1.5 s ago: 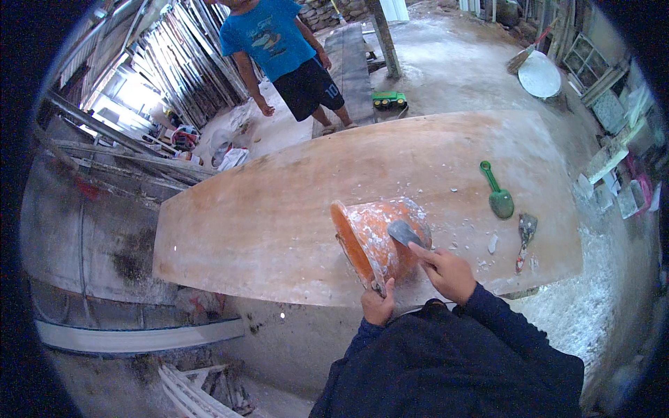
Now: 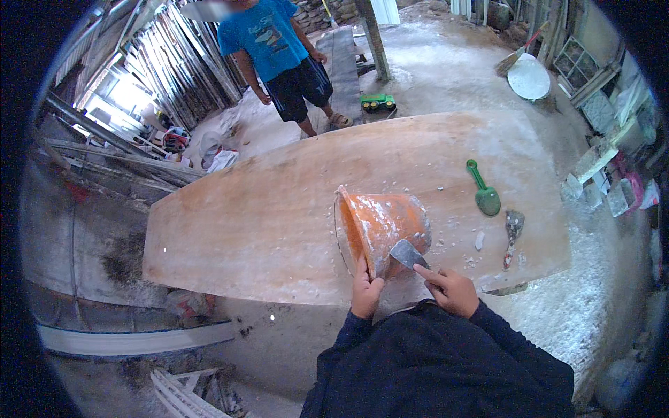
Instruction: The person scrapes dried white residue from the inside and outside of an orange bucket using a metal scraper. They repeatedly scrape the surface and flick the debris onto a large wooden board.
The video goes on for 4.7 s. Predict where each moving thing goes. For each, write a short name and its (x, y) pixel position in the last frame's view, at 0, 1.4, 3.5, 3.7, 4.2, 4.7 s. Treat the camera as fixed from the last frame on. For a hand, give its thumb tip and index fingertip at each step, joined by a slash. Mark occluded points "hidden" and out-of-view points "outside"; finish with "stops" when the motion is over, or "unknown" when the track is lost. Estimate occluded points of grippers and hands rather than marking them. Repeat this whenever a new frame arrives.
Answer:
orange bucket: (380, 230) (378, 242) (382, 260) (387, 258) (392, 254) (392, 210)
metal scraper with wooden handle: (416, 262) (404, 231) (393, 255) (401, 257) (469, 233) (498, 238)
left hand: (379, 280)/(370, 248) (391, 299)/(381, 274) (387, 275)/(383, 258) (392, 273)/(386, 257) (375, 269)/(367, 248) (397, 257)/(410, 246)
right hand: (430, 285)/(419, 265) (418, 252)/(406, 236) (411, 274)/(395, 257) (420, 277)/(404, 258) (474, 248)/(472, 226) (501, 260)/(508, 235)

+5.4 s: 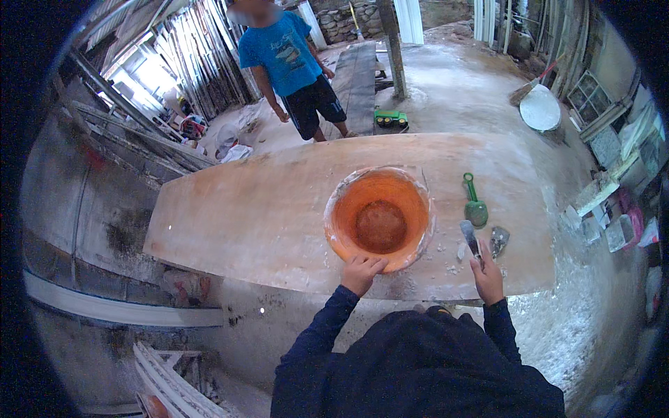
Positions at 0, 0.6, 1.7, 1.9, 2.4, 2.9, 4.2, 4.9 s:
orange bucket: (378, 218) (368, 222) (376, 219) (371, 224) stops
metal scraper with wooden handle: (473, 243) (464, 247) (443, 228) (437, 238) (427, 209) (417, 215) (411, 201) (403, 196)
left hand: (375, 269)/(384, 261) (376, 272)/(385, 261) (385, 270)/(394, 259) (383, 271)/(392, 257) (387, 278)/(397, 264) (411, 278)/(406, 254) (416, 269)/(409, 257) (414, 265)/(406, 254)
right hand: (473, 261)/(483, 237) (466, 261)/(479, 237) (447, 248)/(451, 234) (445, 256)/(445, 243) (436, 224)/(436, 215) (429, 229)/(426, 219) (422, 216)/(416, 203) (414, 210)/(408, 200)

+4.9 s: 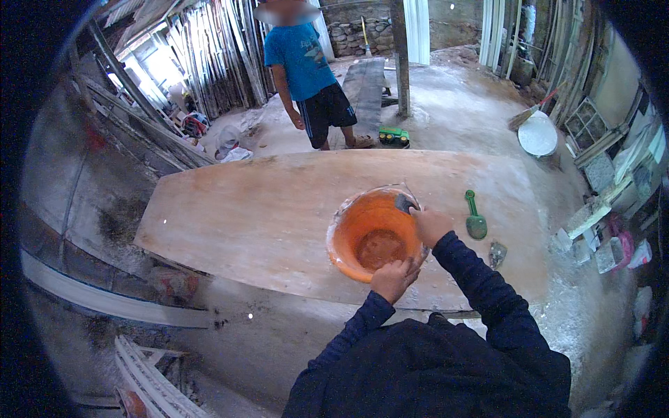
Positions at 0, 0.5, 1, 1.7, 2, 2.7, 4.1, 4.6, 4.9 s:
orange bucket: (376, 235) (375, 237) (373, 239) (385, 247) stops
metal scraper with wooden handle: (409, 207) (410, 203) (395, 218) (390, 212) (390, 210) (383, 211) (392, 196) (386, 208) (365, 218)
left hand: (417, 273)/(410, 263) (417, 274)/(409, 263) (410, 284)/(403, 272) (412, 297)/(403, 291) (413, 296)/(403, 291) (420, 295)/(409, 290) (418, 294)/(405, 289) stops
right hand: (419, 220)/(413, 212) (419, 216)/(415, 211) (411, 229)/(404, 226) (407, 223)/(399, 218) (404, 218)/(393, 205) (395, 218)/(394, 197) (391, 218)/(393, 197) (391, 224)/(390, 204) (376, 235)/(368, 214)

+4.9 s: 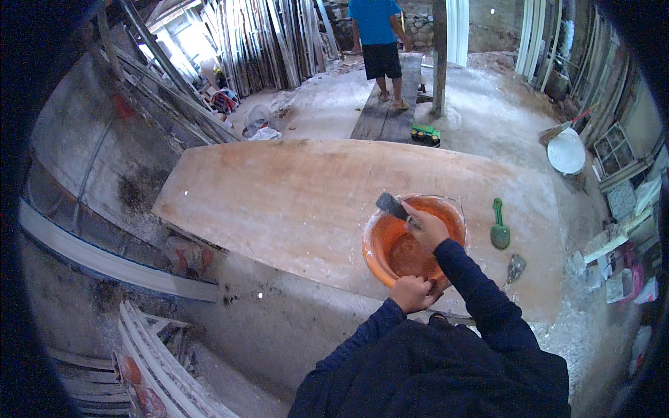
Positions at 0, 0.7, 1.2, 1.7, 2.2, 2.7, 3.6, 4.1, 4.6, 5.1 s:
orange bucket: (411, 243) (415, 243) (414, 242) (413, 242) (412, 242) (414, 243) (283, 197) (228, 207) (231, 200) (231, 200)
metal scraper with wooden handle: (398, 211) (398, 224) (442, 189) (441, 186) (435, 188) (403, 228) (526, 255) (494, 271) (471, 282) (449, 269)
left hand: (440, 295)/(425, 290) (443, 294)/(428, 289) (441, 294)/(430, 289) (441, 294)/(430, 289) (439, 293)/(429, 288) (441, 292)/(428, 288) (279, 233)/(285, 226) (242, 218)/(238, 215) (276, 210)/(256, 192) (428, 290)/(426, 259)
right hand: (406, 230)/(402, 208) (410, 238)/(401, 219) (441, 207)/(446, 188) (442, 207)/(448, 184) (436, 211)/(441, 187) (419, 243)/(411, 222) (521, 271)/(530, 256) (486, 288)/(504, 275) (462, 301)/(484, 283) (495, 282)/(506, 274)

